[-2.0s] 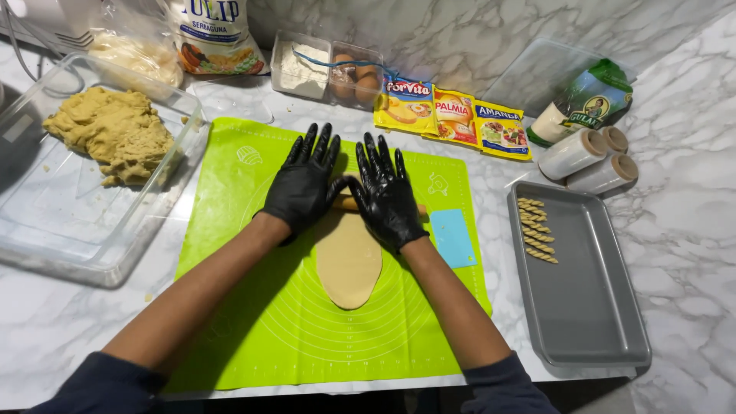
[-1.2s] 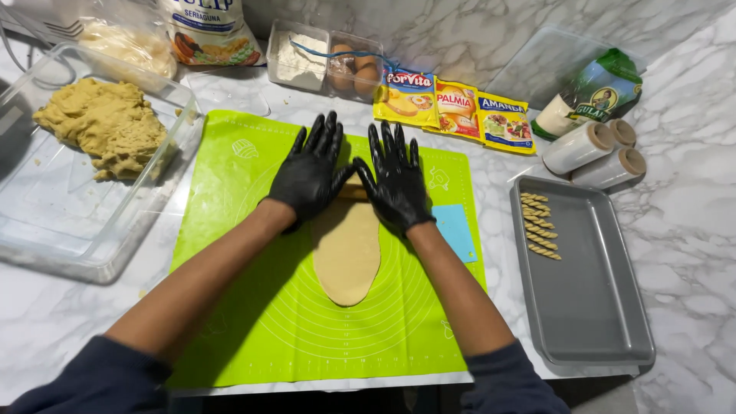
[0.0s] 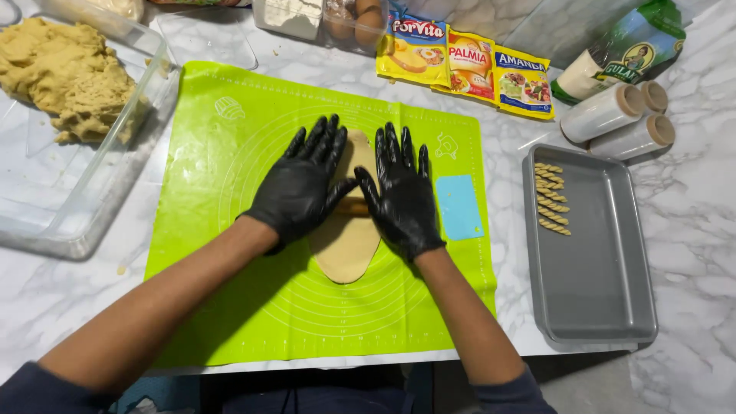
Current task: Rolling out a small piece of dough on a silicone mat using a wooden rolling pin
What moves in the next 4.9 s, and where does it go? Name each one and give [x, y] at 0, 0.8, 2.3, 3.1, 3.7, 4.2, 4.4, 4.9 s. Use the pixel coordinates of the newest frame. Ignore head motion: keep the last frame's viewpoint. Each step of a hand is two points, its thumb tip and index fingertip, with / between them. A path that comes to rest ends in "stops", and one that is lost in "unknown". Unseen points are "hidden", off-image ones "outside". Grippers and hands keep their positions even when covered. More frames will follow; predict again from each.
wooden rolling pin: [351, 206] [378, 253] [423, 220] [346, 257] [343, 253] [338, 254] [335, 232] [340, 235]
left hand: [356, 181]/[347, 131] [299, 289]/[299, 250] [341, 327]/[341, 263] [338, 231]/[339, 182] [336, 229]/[327, 176] [329, 236]/[321, 176] [320, 185]/[307, 133] [335, 192]/[323, 137]
right hand: [356, 172]/[377, 133] [397, 270]/[401, 247] [338, 306]/[342, 260] [365, 245]/[360, 209] [354, 232]/[364, 188] [348, 235]/[358, 191] [349, 192]/[366, 148] [360, 198]/[379, 157]

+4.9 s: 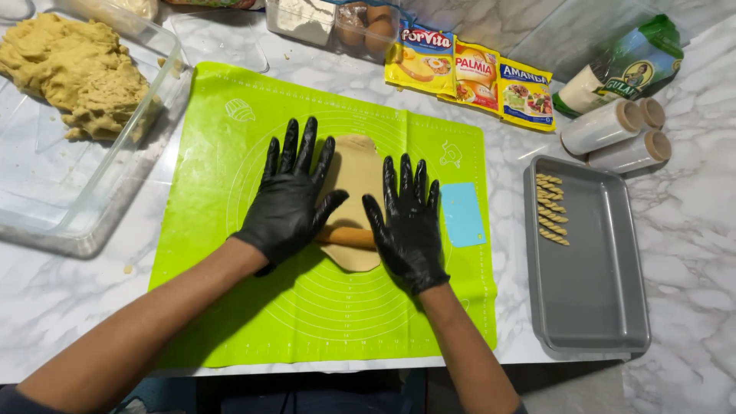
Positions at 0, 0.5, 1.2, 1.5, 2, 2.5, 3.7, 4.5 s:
wooden rolling pin: [348, 237] [347, 236] [345, 258] [349, 237] [352, 237] [359, 162] [430, 136] [431, 156]
left hand: [344, 194]/[334, 139] [339, 191]/[329, 135] [338, 249]/[330, 182] [349, 194]/[336, 132] [353, 202]/[337, 135] [354, 134]/[335, 84] [337, 130]/[345, 107] [346, 134]/[343, 132]
right hand: [368, 201]/[388, 160] [361, 196]/[382, 155] [354, 240]/[373, 186] [370, 199]/[392, 157] [365, 202]/[389, 156] [364, 144]/[383, 102] [427, 151]/[441, 150] [353, 140]/[359, 124]

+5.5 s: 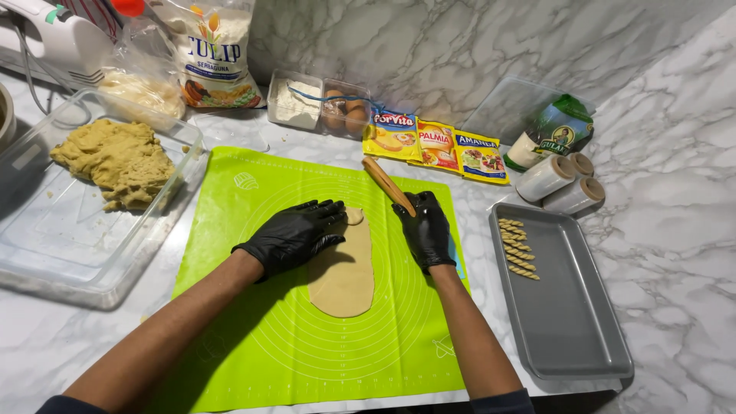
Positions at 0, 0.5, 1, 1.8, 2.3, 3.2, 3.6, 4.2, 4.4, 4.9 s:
wooden rolling pin: [404, 201] [342, 208] [341, 210] [342, 221] [344, 235] [343, 213] [349, 222] [347, 210] [344, 212] [336, 205]
left hand: [343, 237]/[344, 215] [339, 178]/[327, 150] [341, 182]/[325, 151] [342, 218]/[336, 174] [347, 260]/[337, 206] [342, 185]/[318, 146] [356, 211]/[336, 164] [353, 181]/[327, 145] [348, 184]/[322, 148] [332, 158]/[302, 126]
right hand: [393, 206]/[407, 197] [353, 185]/[360, 165] [353, 184]/[363, 161] [358, 212]/[369, 180] [359, 245]/[374, 207] [355, 186]/[372, 157] [373, 209]/[390, 180] [367, 187]/[386, 159] [362, 193]/[378, 161] [354, 178]/[372, 152]

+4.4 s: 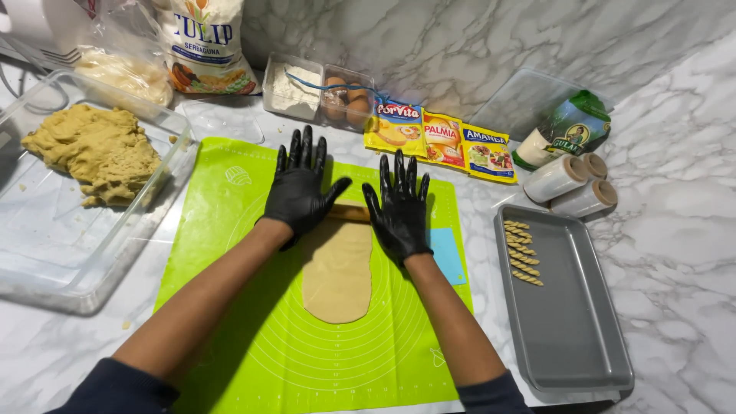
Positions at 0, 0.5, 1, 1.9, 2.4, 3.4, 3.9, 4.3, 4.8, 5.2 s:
wooden rolling pin: [344, 212] [335, 203] [333, 201] [344, 253] [341, 244] [342, 236] [343, 285] [342, 225] [403, 209] [405, 211]
left hand: [349, 181]/[323, 140] [332, 152]/[301, 116] [324, 148]/[294, 113] [334, 298]/[326, 228] [331, 263]/[333, 208] [342, 246]/[337, 191] [333, 370]/[325, 294] [335, 180]/[317, 135] [330, 211]/[333, 183] [339, 203]/[334, 185]
right hand: [363, 190]/[382, 157] [356, 174]/[376, 146] [351, 173]/[370, 143] [353, 281]/[374, 235] [353, 247]/[372, 210] [352, 232]/[373, 197] [342, 354]/[360, 297] [352, 225]/[365, 192] [403, 219]/[417, 213] [348, 208]/[349, 187]

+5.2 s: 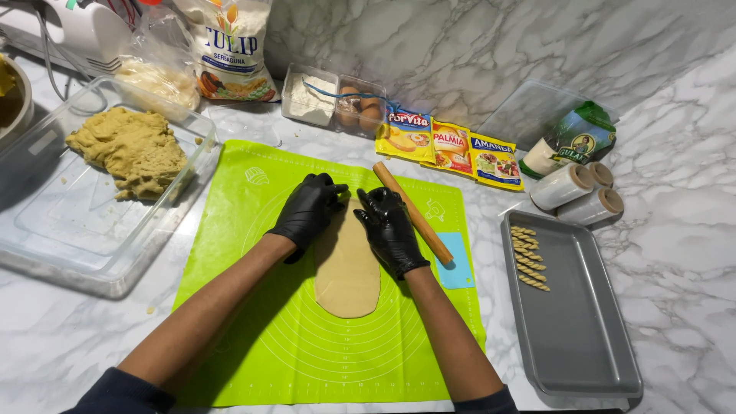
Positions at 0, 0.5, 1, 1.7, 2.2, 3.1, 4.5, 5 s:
wooden rolling pin: [412, 213] [412, 213] [412, 213] [412, 213] [412, 213] [353, 258] [352, 281] [355, 212]
flat oval dough sheet: [347, 255] [347, 258] [347, 275] [369, 244] [345, 257] stops
left hand: [349, 206]/[344, 188] [348, 202]/[349, 193] [349, 240]/[354, 237] [397, 199]/[399, 192] [334, 347]/[353, 296] [348, 239]/[347, 197] [346, 311]/[335, 244] [350, 181]/[340, 147]
right hand: [358, 210]/[360, 189] [355, 209]/[358, 200] [367, 243]/[365, 233] [416, 208]/[413, 203] [391, 291]/[386, 271] [354, 236]/[366, 206] [344, 288]/[365, 244] [350, 182]/[366, 158]

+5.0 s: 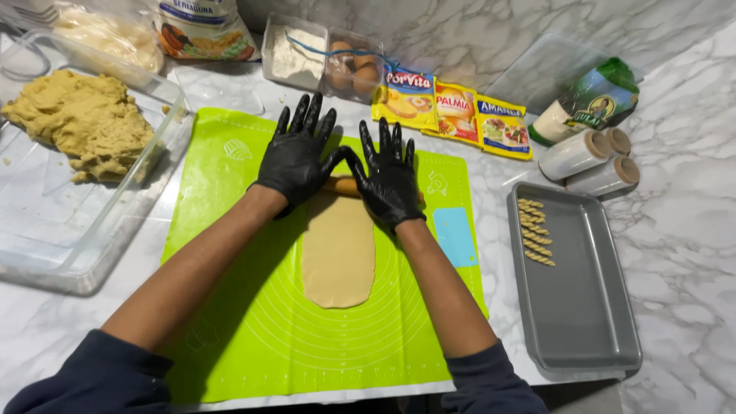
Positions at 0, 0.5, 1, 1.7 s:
wooden rolling pin: [351, 185] [350, 187] [351, 265] [379, 256]
left hand: [345, 152]/[332, 113] [349, 153]/[335, 109] [337, 357]/[331, 266] [296, 191]/[299, 153]
right hand: [345, 154]/[363, 125] [353, 157]/[369, 123] [348, 319]/[385, 260] [402, 277]/[399, 250]

